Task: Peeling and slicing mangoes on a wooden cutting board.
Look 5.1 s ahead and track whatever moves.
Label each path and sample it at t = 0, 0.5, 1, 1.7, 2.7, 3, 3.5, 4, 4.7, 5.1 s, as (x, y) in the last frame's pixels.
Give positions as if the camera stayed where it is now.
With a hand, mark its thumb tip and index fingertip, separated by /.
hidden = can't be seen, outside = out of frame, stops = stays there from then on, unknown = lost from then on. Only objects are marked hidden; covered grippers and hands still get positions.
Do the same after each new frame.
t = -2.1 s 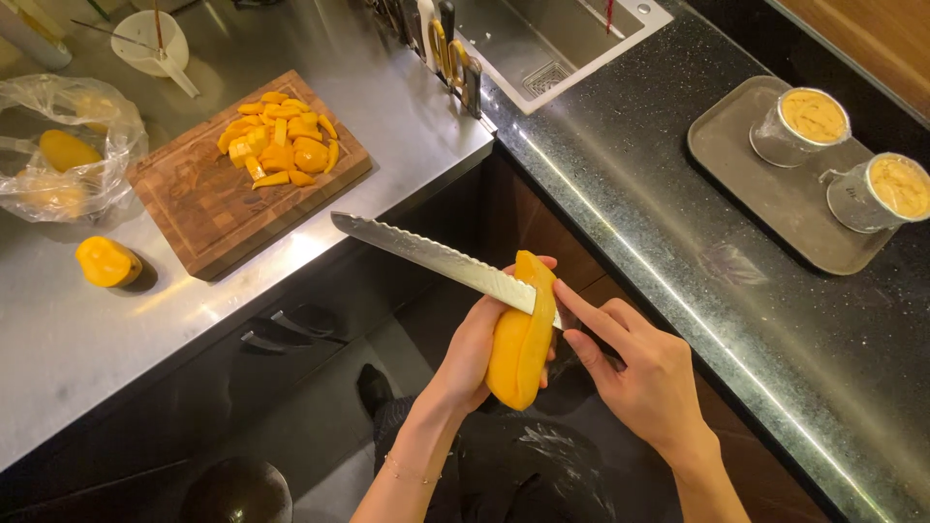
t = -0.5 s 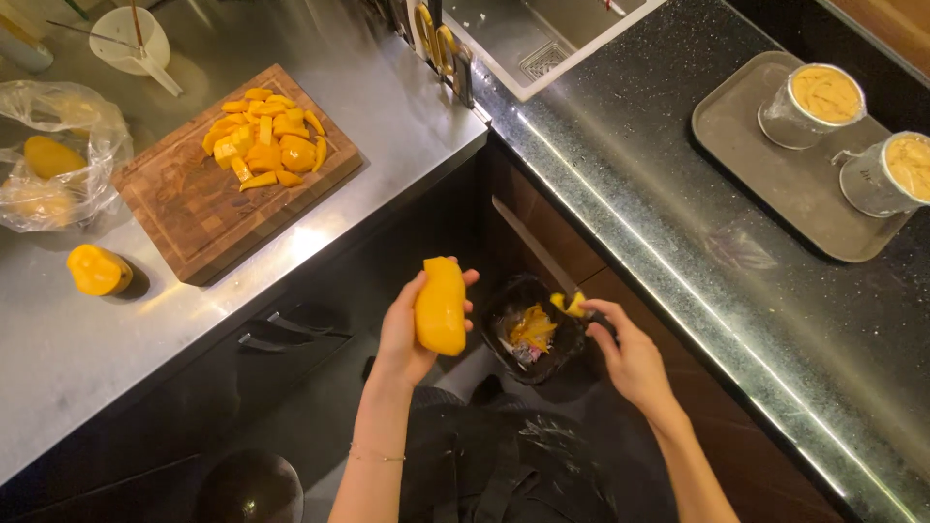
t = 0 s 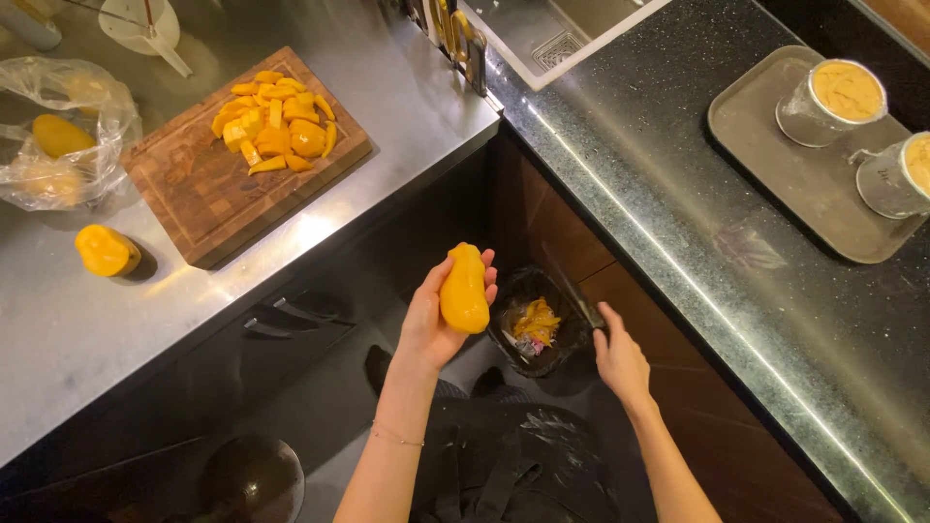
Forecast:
long serrated knife with black handle: (570, 291) (433, 314) (438, 304) (437, 307) (454, 280) (464, 261) (489, 249) (553, 261) (311, 219) (246, 197)
yellow mango half: (464, 289) (491, 295) (488, 289) (498, 300) (503, 312) (509, 314) (515, 336) (481, 320) (203, 221) (188, 184)
strip of mango peel: hidden hidden hidden (511, 320) (521, 307) (530, 308) (547, 305) (557, 335) hidden hidden
left hand: (450, 260)/(474, 250) (480, 261)/(495, 251) (471, 257)/(480, 242) (489, 260)/(512, 239) (499, 264)/(529, 248) (501, 262)/(537, 251) (522, 283)/(558, 272) (484, 289)/(504, 298) (216, 205)/(197, 203) (196, 209)/(185, 180)
right hand: (594, 336)/(595, 307) (513, 362)/(519, 309) (519, 355)/(517, 313) (532, 364)/(525, 312) (543, 345)/(542, 293) (551, 332)/(551, 279) (570, 322)/(570, 277) (595, 332)/(594, 313) (338, 265)/(346, 263) (267, 233)/(294, 235)

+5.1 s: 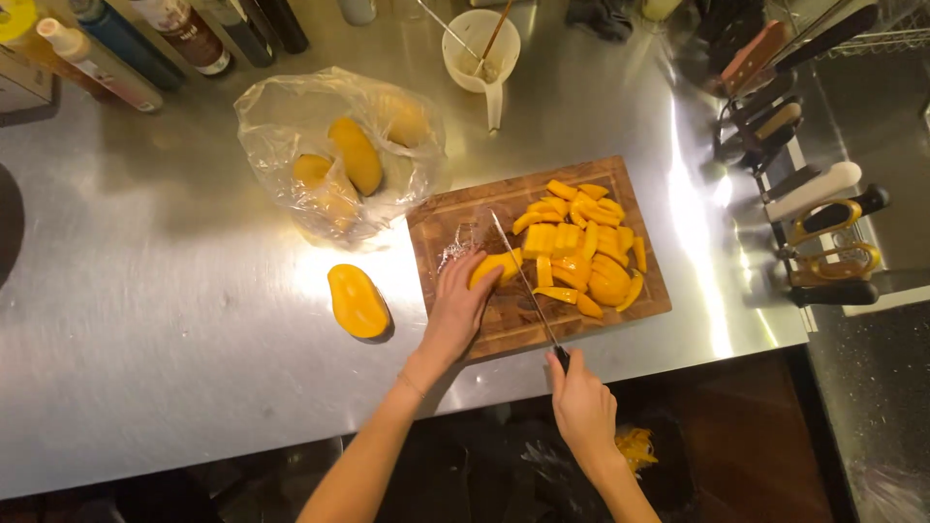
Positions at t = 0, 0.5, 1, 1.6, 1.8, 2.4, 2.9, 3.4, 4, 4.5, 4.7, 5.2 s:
long serrated knife with black handle: (533, 298) (525, 297) (526, 308) (522, 300) (514, 302) (513, 301) (507, 307) (502, 304) (493, 298) stops
left hand: (487, 295)/(497, 267) (468, 302)/(496, 264) (467, 301)/(493, 263) (475, 292)/(484, 265) (469, 294)/(485, 261) (472, 291)/(478, 264) (468, 294)/(477, 263) (467, 292)/(470, 268) (465, 293)/(469, 266) (458, 299)/(463, 269) (457, 299)/(463, 269) (460, 297)/(458, 276)
right hand: (551, 360)/(570, 367) (539, 351)/(561, 363) (539, 366)/(562, 375) (535, 359)/(557, 367) (529, 361)/(552, 370) (522, 360)/(545, 369) (519, 363)/(543, 372) (515, 363)/(539, 366) (505, 347)/(529, 356) (508, 368)/(533, 375) (505, 361)/(530, 370) (502, 362)/(527, 363)

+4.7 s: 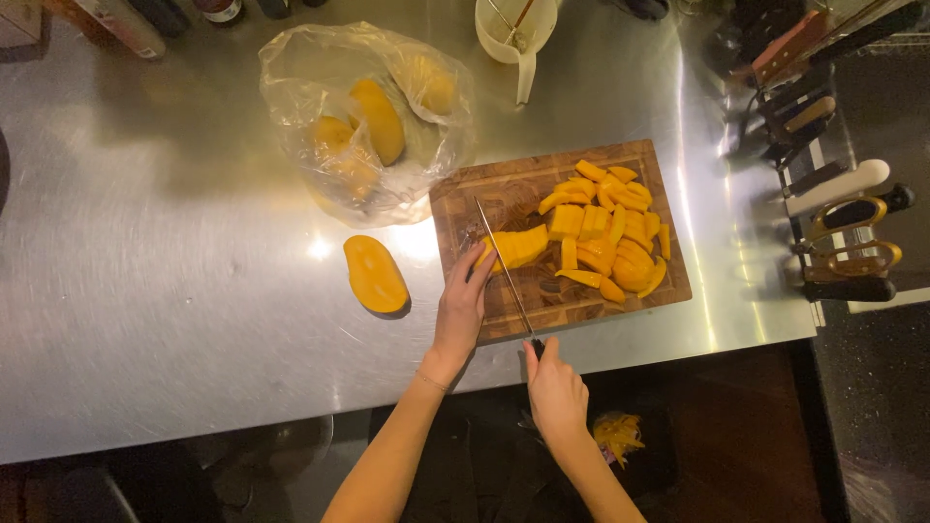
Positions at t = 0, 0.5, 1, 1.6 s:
long serrated knife with black handle: (514, 289) (513, 288) (499, 287) (623, 281)
yellow mango half: (513, 248) (516, 250) (514, 250) (538, 252)
left hand: (481, 281)/(490, 250) (484, 279)/(484, 258) (481, 282)/(483, 258) (525, 248)/(527, 233)
right hand: (526, 346)/(549, 356) (523, 347)/(547, 349) (511, 344)/(534, 354) (618, 347)/(608, 366)

